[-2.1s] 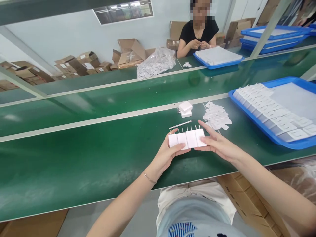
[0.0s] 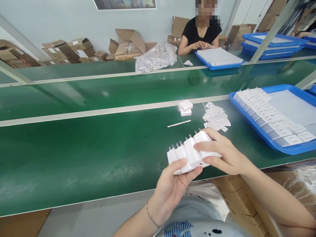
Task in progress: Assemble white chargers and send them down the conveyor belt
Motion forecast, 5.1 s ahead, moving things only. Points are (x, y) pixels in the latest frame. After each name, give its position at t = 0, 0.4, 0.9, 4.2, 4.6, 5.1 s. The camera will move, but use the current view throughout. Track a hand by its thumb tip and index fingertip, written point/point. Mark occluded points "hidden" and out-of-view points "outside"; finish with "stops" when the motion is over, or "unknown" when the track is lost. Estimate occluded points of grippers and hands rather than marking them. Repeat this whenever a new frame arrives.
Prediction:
row of four white chargers: (193, 153) (193, 148) (220, 140) hidden hidden hidden
white charger: (186, 104) (186, 104) (186, 104) (186, 104) (186, 104) (179, 109)
left hand: (188, 158)/(188, 147) (190, 152)/(180, 137) (219, 137)/(213, 131) (122, 163)/(144, 151) (183, 121)/(180, 108) (187, 118)/(185, 107)
right hand: (203, 159)/(193, 151) (217, 133)/(198, 120) (245, 127)/(221, 120) unknown

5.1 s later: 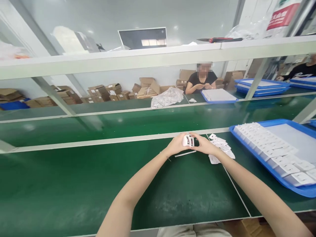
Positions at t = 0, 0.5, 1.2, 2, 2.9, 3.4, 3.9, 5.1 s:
white charger: (186, 141) (179, 182) (180, 179) (180, 179) (177, 180) stops
white charger: (192, 141) (187, 180) (188, 179) (188, 180) hidden hidden (187, 180) (187, 180)
white charger end cap: hidden hidden hidden (180, 174) (178, 180) stops
left hand: (193, 149)/(191, 139) (189, 195)/(186, 170) (189, 190)/(187, 170) (186, 192)/(184, 172) (185, 191)/(182, 165) (184, 190)/(182, 166) (187, 193)/(183, 173) (183, 186)/(184, 170)
right hand: (189, 148)/(187, 136) (193, 186)/(185, 165) (214, 152)/(213, 150) (182, 170)/(181, 173) (178, 180)/(172, 173) (177, 183)/(173, 175) (178, 174)/(178, 176) (181, 183)/(176, 172)

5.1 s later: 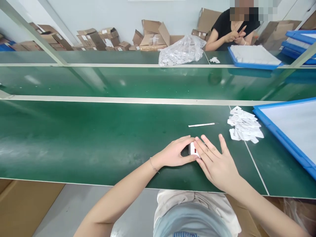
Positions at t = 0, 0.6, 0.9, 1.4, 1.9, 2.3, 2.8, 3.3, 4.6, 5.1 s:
white charger: (194, 149) hidden hidden hidden outside (294, 107) (285, 105) (288, 112) stops
white charger: (206, 154) (206, 154) (206, 154) (206, 154) (206, 154) (206, 154) (203, 151) (206, 152) (224, 191) (235, 194)
white charger end cap: (195, 149) (220, 164) hidden hidden hidden hidden hidden hidden hidden hidden
white charger end cap: hidden hidden hidden hidden hidden hidden hidden (250, 122) (224, 189) (235, 193)
left hand: (198, 158)/(201, 142) (214, 173)/(223, 144) (224, 196)/(221, 154) (237, 176)/(224, 147) (191, 151)/(192, 148) (197, 150)/(198, 147) (205, 160)/(205, 140) (206, 160)/(208, 143) (234, 189)/(225, 192) (242, 202)/(230, 192)
right hand: (198, 156)/(193, 143) (216, 170)/(215, 145) (219, 191)/(224, 168) (229, 176)/(224, 154) unknown

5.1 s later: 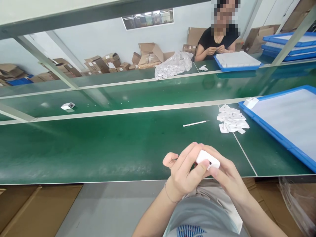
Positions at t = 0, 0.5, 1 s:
left hand: (211, 165)/(206, 161) (216, 165)/(207, 164) (214, 158)/(200, 144)
right hand: (205, 165)/(199, 146) (209, 162)/(198, 150) (216, 147)/(198, 146)

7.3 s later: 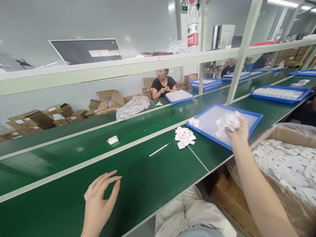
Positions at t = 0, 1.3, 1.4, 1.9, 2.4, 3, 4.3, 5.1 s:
white charger: (113, 140) (145, 145) (144, 149) (146, 158) (150, 164) (145, 161) (146, 159) (147, 157)
handful of white end caps: hidden (186, 129) (187, 131) (190, 138) stops
white charger end cap: hidden hidden hidden hidden hidden (155, 150) (156, 164) (154, 159)
left hand: (118, 180)/(120, 179) (153, 154)/(149, 141) (153, 158)/(148, 145) (156, 166)/(149, 154) (160, 171)/(154, 158) (156, 167)/(149, 157) (159, 168)/(158, 160) (160, 165)/(147, 155)

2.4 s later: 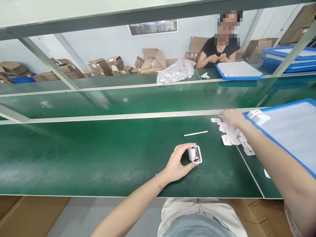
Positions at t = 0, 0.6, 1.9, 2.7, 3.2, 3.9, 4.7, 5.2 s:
white charger: (195, 155) (190, 149) (194, 148) (194, 145) (193, 146) (192, 144) (190, 143) (193, 142)
white charger end cap: hidden (203, 139) (198, 155) (195, 147) (191, 153) (191, 149) (190, 144) (192, 146)
left hand: (198, 163)/(196, 146) (196, 157)/(190, 142) (200, 160)/(200, 151) (201, 158)/(190, 140) (195, 160)/(193, 139) (193, 153)/(190, 136) (189, 142)/(186, 138) (189, 144)/(189, 138)
right hand: (217, 115)/(218, 114) (202, 139)/(200, 133) (196, 145)/(185, 144) (196, 148)/(184, 140) (193, 157)/(189, 135) (194, 154)/(188, 139) (193, 148)/(188, 136) (196, 140)/(187, 134)

